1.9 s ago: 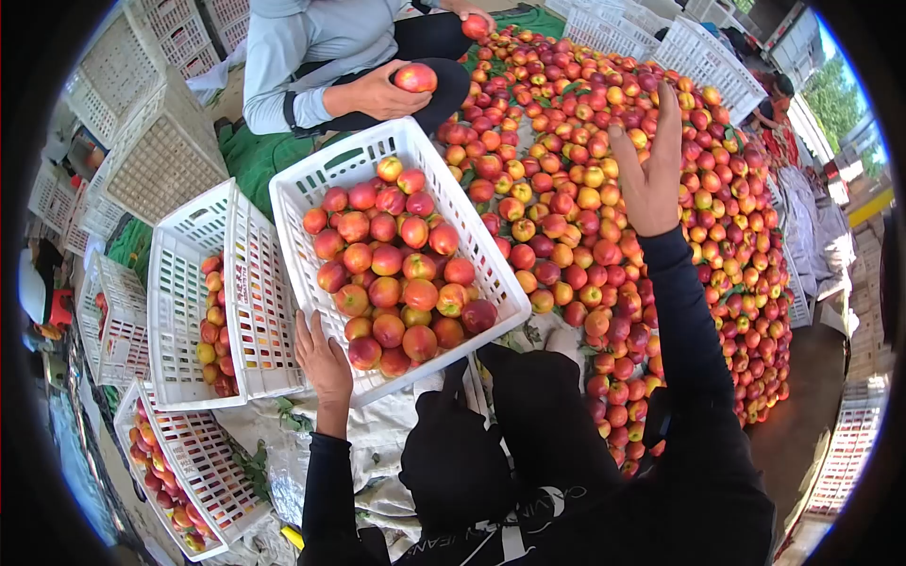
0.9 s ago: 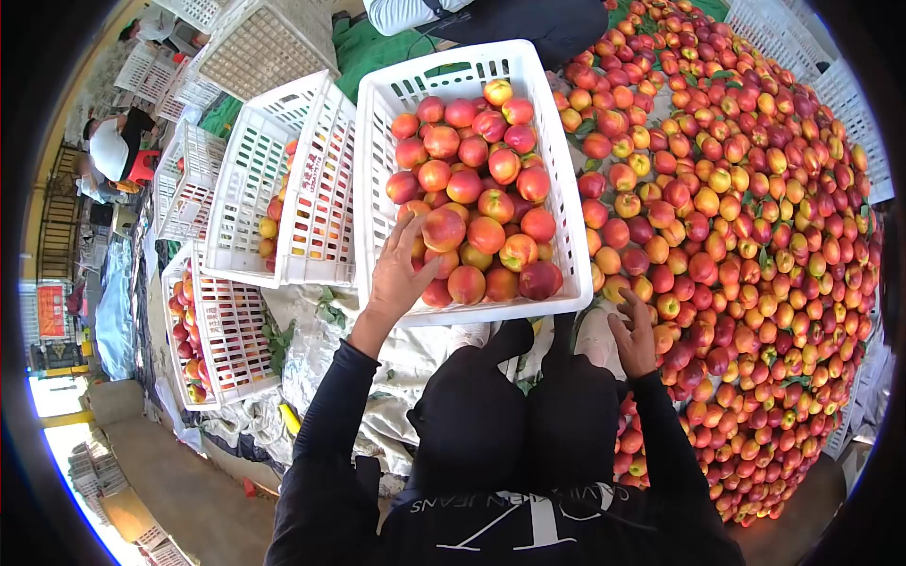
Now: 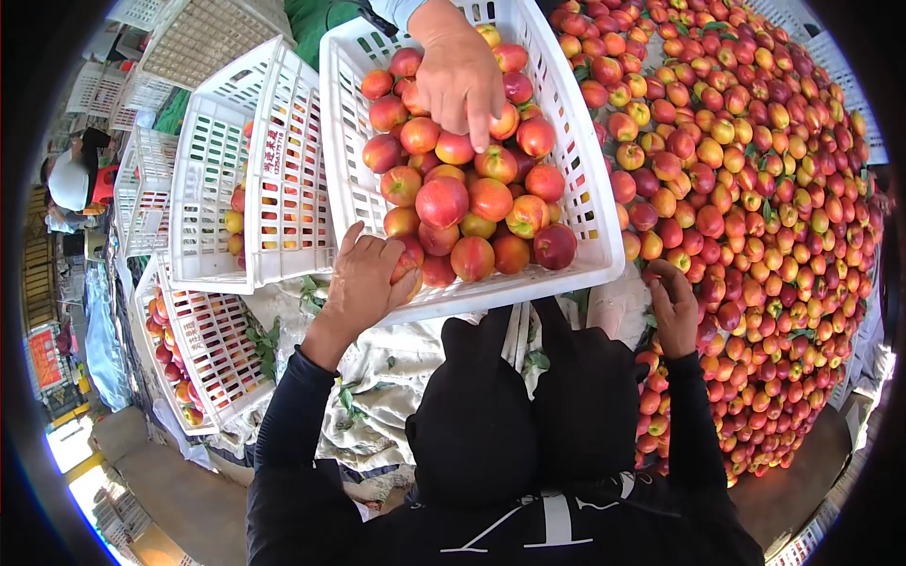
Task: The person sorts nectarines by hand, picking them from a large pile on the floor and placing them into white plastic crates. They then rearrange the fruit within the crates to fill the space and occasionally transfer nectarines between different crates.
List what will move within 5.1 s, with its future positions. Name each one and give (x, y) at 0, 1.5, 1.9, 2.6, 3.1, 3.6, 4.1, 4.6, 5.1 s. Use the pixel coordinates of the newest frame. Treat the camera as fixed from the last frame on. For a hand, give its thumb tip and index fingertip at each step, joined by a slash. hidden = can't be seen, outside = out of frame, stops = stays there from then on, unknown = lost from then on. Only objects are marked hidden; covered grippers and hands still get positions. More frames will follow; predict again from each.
large red-orange nectarine: (405, 259) (438, 325) (315, 298) (350, 285) (390, 275) (396, 266) (402, 269) (404, 256) (402, 259)
speckled red nectarine: (442, 202) (405, 248) (386, 219) (442, 205) (442, 205) (442, 205) (431, 232) (508, 212) (509, 277)
left hand: (412, 272)/(398, 245) (420, 351)/(405, 283) (253, 304)/(283, 267) (303, 297)/(314, 265) (328, 269)/(321, 239) (379, 272)/(366, 236) (409, 291)/(399, 240) (397, 256)/(397, 231) (402, 225)/(407, 219)
right hand: (651, 285)/(652, 265) (403, 264)/(372, 227) (383, 242)/(346, 203) (407, 269)/(387, 255) (364, 294)/(358, 240) (383, 287)/(398, 245) (448, 230)/(416, 204) (516, 162)/(476, 186) (480, 243)/(460, 257)

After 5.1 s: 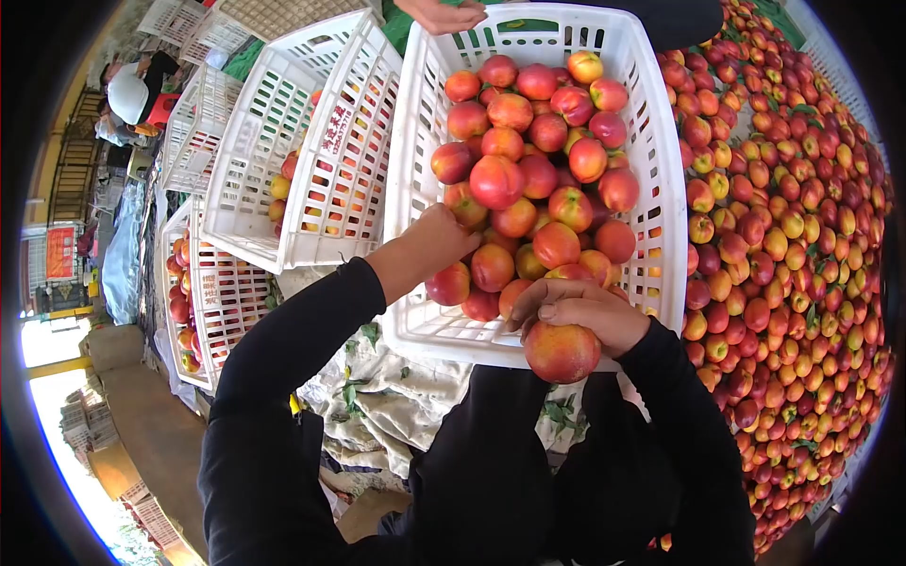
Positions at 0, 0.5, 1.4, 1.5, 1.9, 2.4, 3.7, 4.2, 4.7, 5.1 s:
speckled red nectarine: (562, 350) (500, 323) (561, 301) (542, 300) (501, 308) hidden (465, 301) (439, 300) (461, 289) (423, 308)
left hand: (457, 246)/(462, 240) (458, 242)/(460, 235) (436, 289)/(442, 258) (439, 305)/(442, 274) (444, 286)/(447, 271) (466, 248)/(472, 237) (463, 236)/(479, 225) (461, 240)/(477, 226) (439, 221)/(456, 202) (376, 264)/(372, 227)
right hand: (544, 308)/(516, 313) (464, 289)/(453, 298) (575, 250)/(538, 254) (563, 252)/(524, 261) (486, 282)/(481, 277) (454, 308)/(436, 287) (464, 326)/(456, 272) (435, 327)/(429, 267) (453, 293)/(469, 265) (430, 329)/(434, 280)

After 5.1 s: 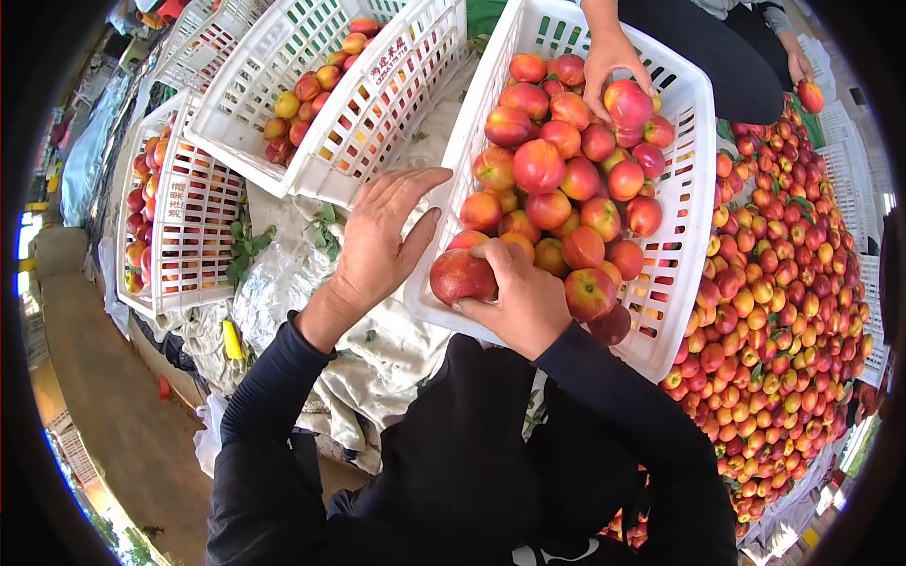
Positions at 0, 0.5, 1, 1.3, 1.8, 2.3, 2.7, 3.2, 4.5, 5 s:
large red-orange nectarine: (469, 257) (469, 257) (469, 257) (469, 257) (469, 257) (469, 257) (459, 280) (465, 267) hidden hidden
speckled red nectarine: (462, 277) (480, 281) (534, 195) (536, 187) (615, 185) (622, 192) stops
red and yellow nectarine: (590, 293) (590, 293) (590, 293) (590, 293) (590, 293) (601, 274) (589, 292) (589, 292) (511, 291) (522, 299)
left hand: (430, 216)/(444, 175) (473, 307)/(499, 255) (533, 226)/(538, 163) (541, 218)/(539, 150) (609, 213)/(622, 154) (579, 175)/(583, 132) (424, 203)/(435, 169) (472, 309)/(482, 287) (463, 304)/(477, 288) (511, 339)/(529, 268)
right hand: (462, 301)/(482, 250) (598, 266)/(614, 232) (576, 259)/(595, 223) (617, 281)/(626, 251) (648, 295)/(655, 256) (611, 296)/(616, 239) (476, 302)/(483, 256) (470, 302)/(486, 255) (503, 312)/(501, 262) (564, 240)/(561, 181)

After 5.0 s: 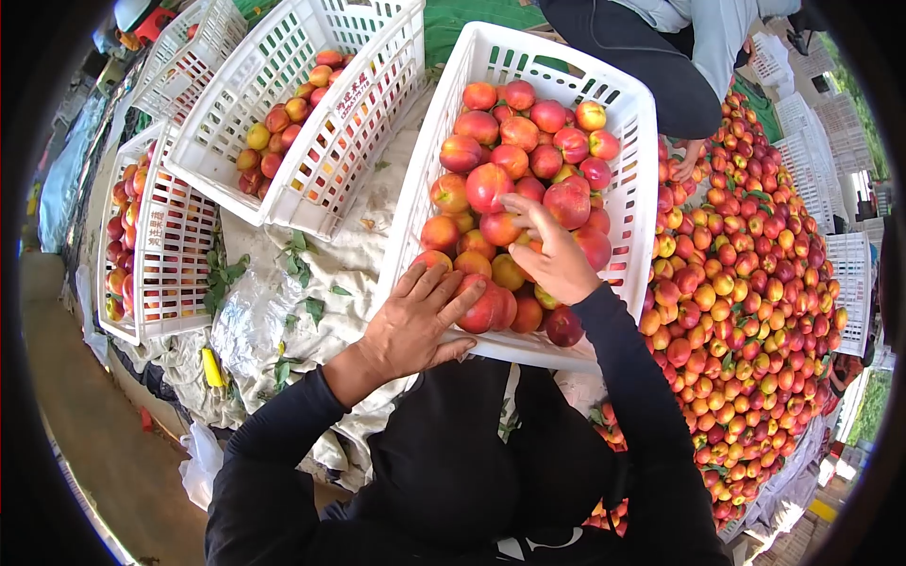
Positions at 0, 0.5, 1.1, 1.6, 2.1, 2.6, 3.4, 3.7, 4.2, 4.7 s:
speckled red nectarine: (566, 204) (566, 204) (566, 204) (568, 196) (488, 246) (506, 248) stops
bright red nectarine: (488, 188) (463, 222) (430, 246) (437, 230) stops
red nectarine with yellow patch: (590, 248) (590, 248) (590, 248) (590, 248) (590, 248) (590, 249) (542, 313) stops
orange-red nectarine: hidden hidden hidden hidden hidden hidden hidden (740, 64) (740, 64) (553, 149)
left hand: (471, 344)/(482, 279) (470, 346)/(478, 279) (476, 322)/(477, 277) (475, 316)/(479, 275) (474, 307)/(469, 230) (501, 294)/(506, 227) (498, 293)/(504, 229) (498, 295)/(502, 227) (502, 296)/(513, 233) (501, 300)/(514, 236)
right hand: (513, 252)/(507, 200) (459, 219)/(463, 190) (435, 235)/(439, 225) (553, 210)/(584, 173) (492, 252)/(505, 225) (588, 249)/(591, 211) (541, 271)/(540, 244) (487, 260)/(500, 220) (603, 194)/(596, 181) (568, 131)/(542, 132)

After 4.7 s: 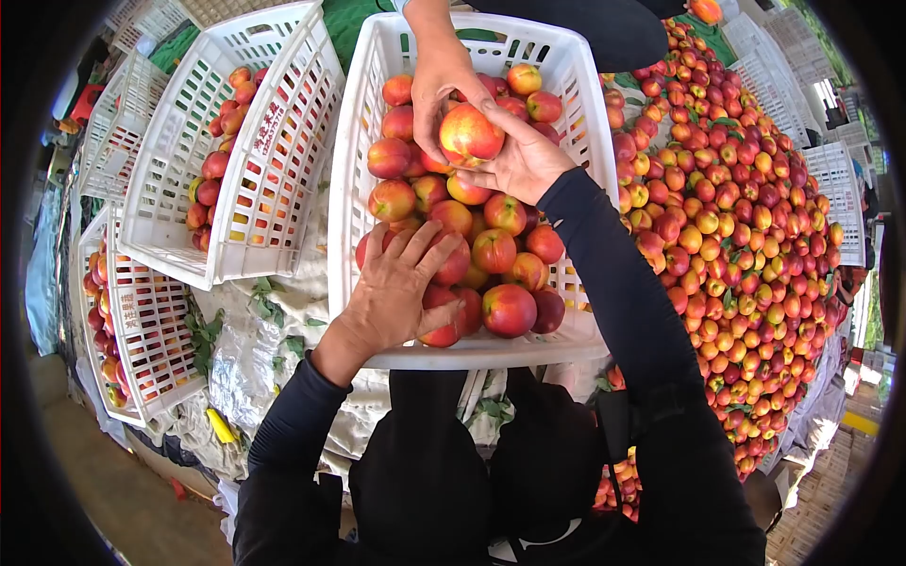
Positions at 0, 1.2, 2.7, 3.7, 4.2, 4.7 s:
orange-red nectarine: (471, 132) (384, 192) stops
yellow-orange nectarine: hidden (595, 108) (448, 203) stops
left hand: (459, 308)/(456, 237) (464, 296)/(454, 236) (462, 251)/(440, 174) stops
right hand: (488, 106)/(463, 114) (399, 172)/(394, 164) (436, 165)/(420, 163) (522, 219)/(504, 187) (494, 263)/(479, 218) (515, 233)/(524, 201)

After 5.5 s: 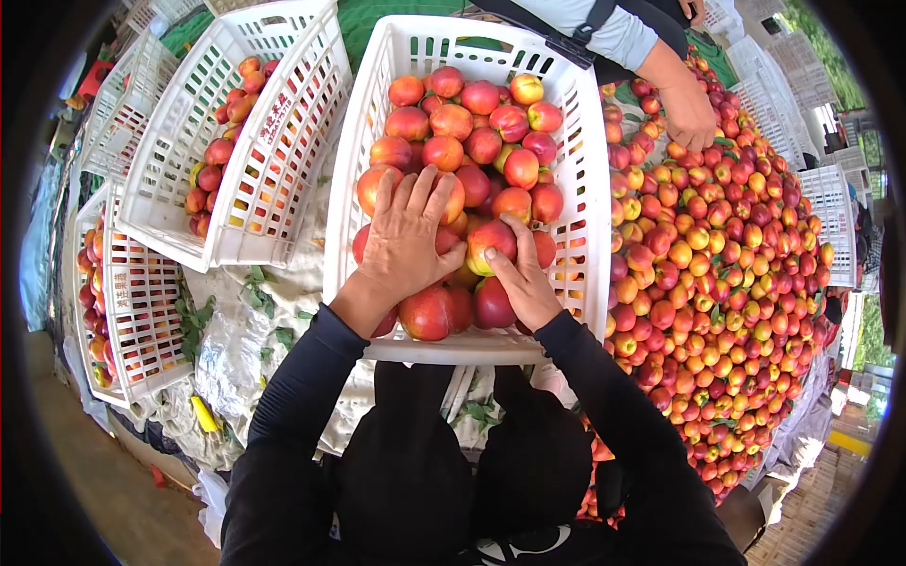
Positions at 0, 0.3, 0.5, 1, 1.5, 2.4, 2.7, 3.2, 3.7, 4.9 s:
dark red and yellow-green nectarine: (491, 248) (489, 261) (483, 260) (488, 266) stops
deep red nectarine: hidden hidden hidden (738, 151) (681, 172) (540, 228) (537, 255) (538, 250) (549, 261) (549, 261)
red-orange nectarine: hidden hidden hidden hidden hidden hidden (744, 179) (744, 179) (533, 159) (488, 217)
left hand: (460, 245)/(449, 176) (459, 246)/(450, 175) (462, 249)/(455, 175) (479, 251)/(457, 179) (483, 254)/(461, 179) (486, 255)/(453, 174) unknown
right hand: (487, 253)/(504, 218) (476, 277)/(498, 228) (467, 282)/(495, 228) (440, 353)/(449, 337) (523, 289)/(520, 277) (533, 248)/(546, 207) (522, 264)/(540, 258) (532, 279)/(538, 246) (548, 164)/(561, 141) (476, 166)/(475, 125)

